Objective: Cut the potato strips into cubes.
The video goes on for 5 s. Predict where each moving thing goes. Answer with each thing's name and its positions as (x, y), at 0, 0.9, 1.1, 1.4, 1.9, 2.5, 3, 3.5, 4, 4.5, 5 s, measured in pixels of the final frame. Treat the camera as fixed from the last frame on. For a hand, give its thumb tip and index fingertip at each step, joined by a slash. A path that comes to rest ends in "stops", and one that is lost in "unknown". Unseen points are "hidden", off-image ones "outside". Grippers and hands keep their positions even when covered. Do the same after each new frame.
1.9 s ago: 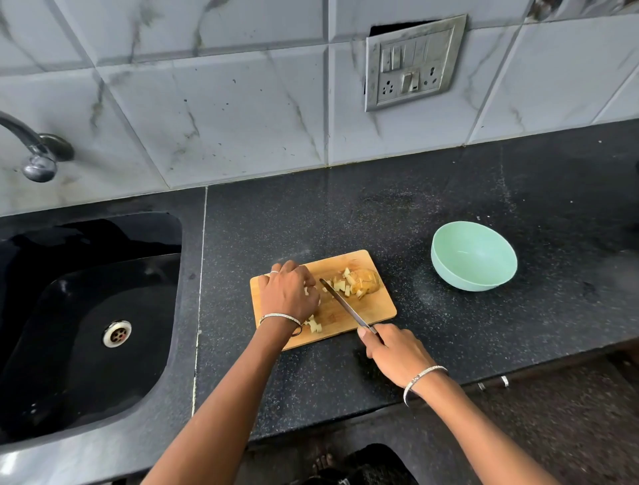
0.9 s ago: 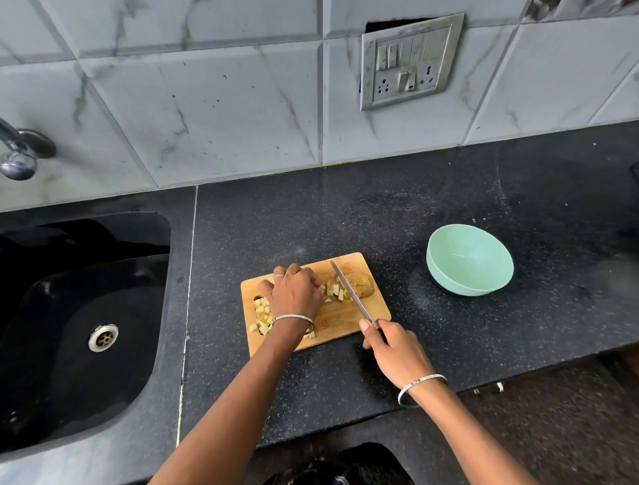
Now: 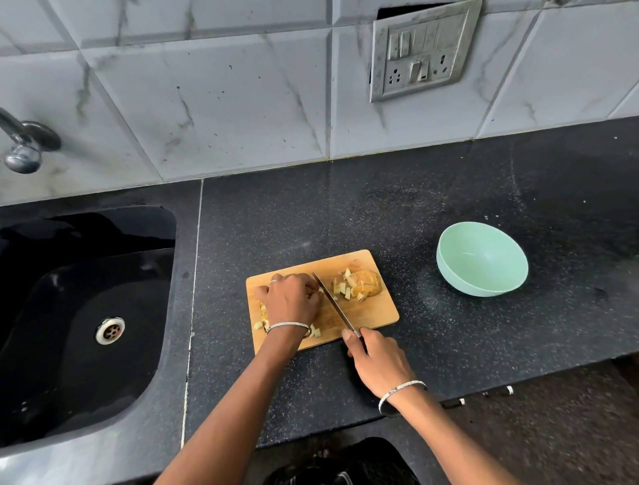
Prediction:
kitchen knife: (341, 315) (338, 318) (337, 315) (334, 325) (366, 308) (347, 314) (346, 317) (344, 315) (344, 316) (349, 315) (339, 317)
cut potato pieces: (264, 315) (264, 315) (264, 315) (311, 323) (266, 313) stops
left hand: (315, 287)/(316, 283) (302, 283)/(301, 290) (305, 287)/(300, 295) (310, 273)/(300, 288) (344, 287)/(340, 277) (330, 293)/(322, 284) (323, 291)/(322, 286) (321, 290)/(322, 288) (315, 286)/(315, 288) (312, 293)/(312, 291) (312, 294)/(311, 294)
right hand: (344, 327)/(353, 351) (340, 330)/(347, 347) (343, 328)/(351, 350) (337, 332)/(346, 353) (365, 318)/(369, 341) (350, 331)/(360, 354) (349, 329)/(357, 353) (348, 329)/(354, 345) (347, 327)/(357, 348) (353, 329)/(364, 344) (342, 329)/(352, 350)

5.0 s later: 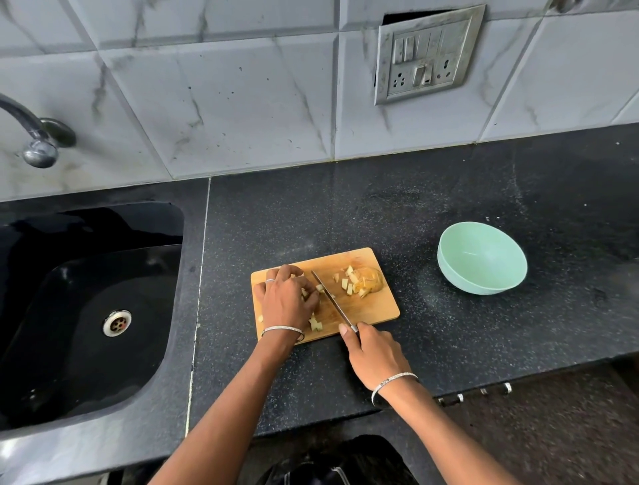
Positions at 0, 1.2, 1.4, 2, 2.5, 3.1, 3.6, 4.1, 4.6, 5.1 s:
kitchen knife: (340, 311) (334, 318) (331, 316) (343, 305) (367, 295) (344, 305) (343, 304) (351, 318) (352, 307) (374, 305)
cut potato pieces: (310, 305) (304, 292) (302, 291) (308, 309) (268, 304) (268, 304) (268, 304) (268, 304) (268, 304) (309, 299)
left hand: (315, 289)/(314, 289) (308, 293)/(306, 283) (310, 297)/(313, 279) (306, 282)/(302, 277) (334, 276)/(334, 272) (319, 277)/(321, 277) (317, 275)/(318, 279) (309, 273)/(309, 279) (316, 279)/(321, 258) (299, 281)/(306, 274)
right hand: (343, 322)/(353, 343) (337, 330)/(348, 339) (334, 327)/(346, 348) (355, 324)/(374, 347) (368, 306)/(370, 331) (347, 314)/(354, 340) (346, 315)/(353, 335) (357, 331)/(365, 351) (357, 316)/(366, 345) (379, 317)/(392, 340)

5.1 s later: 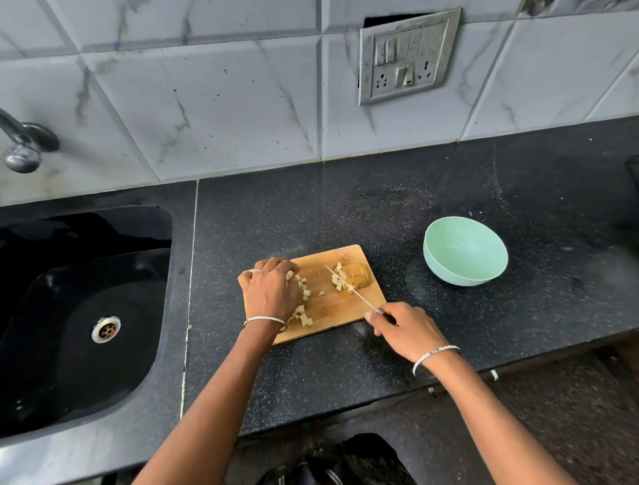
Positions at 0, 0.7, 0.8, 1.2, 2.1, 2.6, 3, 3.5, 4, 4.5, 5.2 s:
kitchen knife: (363, 299) (367, 296) (364, 298) (352, 311) (334, 307) (333, 304) (340, 312) (331, 312) (331, 313) (334, 312) (339, 308)
cut potato pieces: (300, 295) (260, 302) (260, 302) (260, 302) (260, 302) (260, 302) (260, 302) (260, 302) (260, 302) (298, 295) (290, 299)
left hand: (290, 278)/(297, 271) (339, 283)/(338, 274) (332, 283)/(337, 276) (322, 287)/(314, 277) (314, 282)/(313, 275) (315, 282)/(312, 278) (317, 287)/(311, 277) (308, 284)/(310, 283) (301, 278)/(300, 278) (286, 282)/(289, 275) (285, 278)/(289, 274)
right hand: (368, 310)/(382, 332) (369, 313)/(380, 330) (368, 316)/(378, 332) (355, 325)/(364, 340) (338, 319)/(344, 338) (336, 316)/(342, 336) (348, 324)/(356, 350) (337, 324)/(344, 338) (338, 325)/(343, 349) (338, 324)/(344, 347) (355, 324)/(368, 341)

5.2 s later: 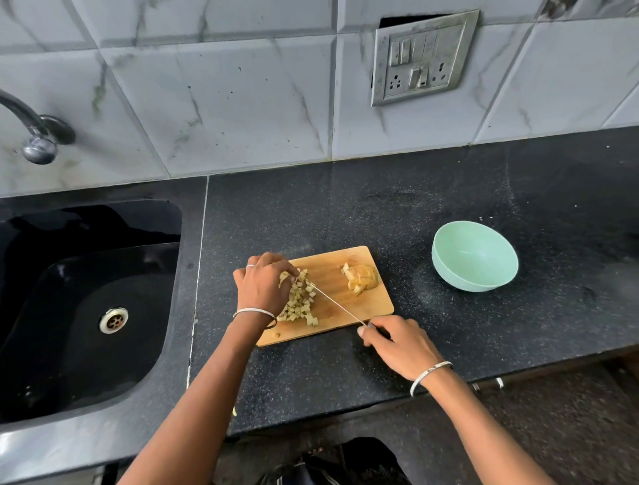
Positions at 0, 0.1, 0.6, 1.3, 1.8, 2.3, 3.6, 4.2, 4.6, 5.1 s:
kitchen knife: (344, 309) (359, 305) (386, 294) (387, 296) (387, 299) (388, 304) (364, 310) (354, 309) stops
cut potato pieces: (297, 298) (297, 299) (275, 293) stops
left hand: (292, 276)/(296, 273) (296, 276)/(296, 271) (359, 284)/(350, 261) (358, 290)/(352, 274) (351, 292)/(354, 282) (365, 288)/(356, 280) (342, 291)/(341, 282) (339, 293)/(333, 284) (338, 290)/(335, 282) (340, 286)/(337, 280)
right hand: (361, 325)/(373, 343) (374, 322)/(381, 342) (391, 314)/(390, 332) (392, 315)/(390, 332) (393, 319)/(393, 340) (393, 320)/(392, 339) (369, 321)/(371, 348) (361, 322)/(362, 346) stops

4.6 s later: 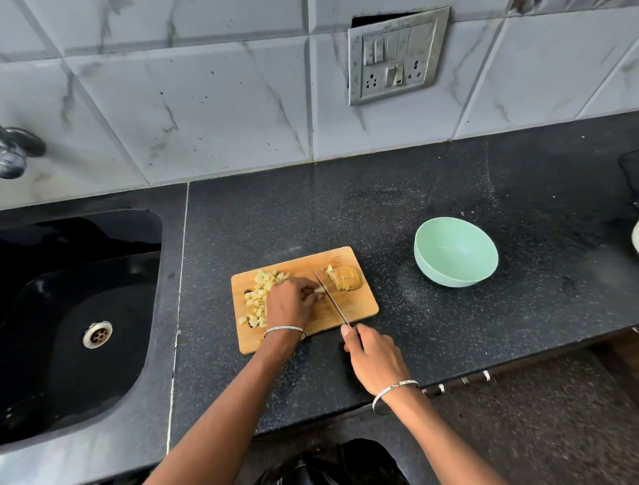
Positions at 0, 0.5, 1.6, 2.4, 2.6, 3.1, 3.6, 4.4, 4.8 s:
left hand: (321, 293)/(318, 285) (323, 289)/(320, 283) (314, 290)/(313, 286) (309, 286)/(308, 282) (308, 290)/(302, 281) (302, 289)/(304, 286) (294, 285)/(294, 281) (313, 290)/(311, 283) (324, 293)/(319, 287)
right hand: (345, 322)/(350, 346) (346, 323)/(351, 346) (338, 318)/(341, 343) (338, 327)/(346, 343) (344, 323)/(351, 347) (332, 321)/(340, 343) (341, 329)/(351, 354) (352, 318)/(355, 344) (352, 321)/(358, 348)

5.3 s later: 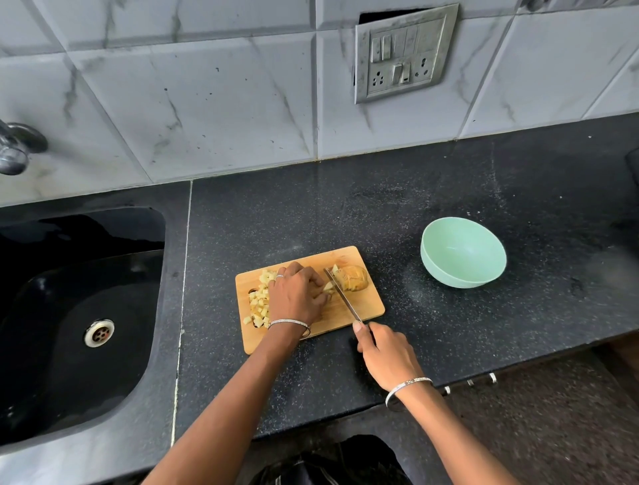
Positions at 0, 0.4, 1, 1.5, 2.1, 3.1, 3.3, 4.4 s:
kitchen knife: (350, 307) (347, 308) (355, 319) (344, 311) (340, 321) (328, 323) (347, 309) (343, 302)
left hand: (328, 293)/(320, 284) (326, 287)/(322, 283) (329, 286)/(322, 283) (321, 288)/(320, 284) (310, 283)/(311, 284) (290, 268)/(299, 258) (294, 270)/(306, 254) (317, 273)/(316, 271)
right hand: (358, 319)/(363, 346) (354, 319)/(360, 346) (364, 329)/(372, 354) (352, 323)/(362, 348) (346, 333)/(356, 351) (332, 331)/(343, 352) (350, 319)/(355, 338) (348, 316)/(352, 340)

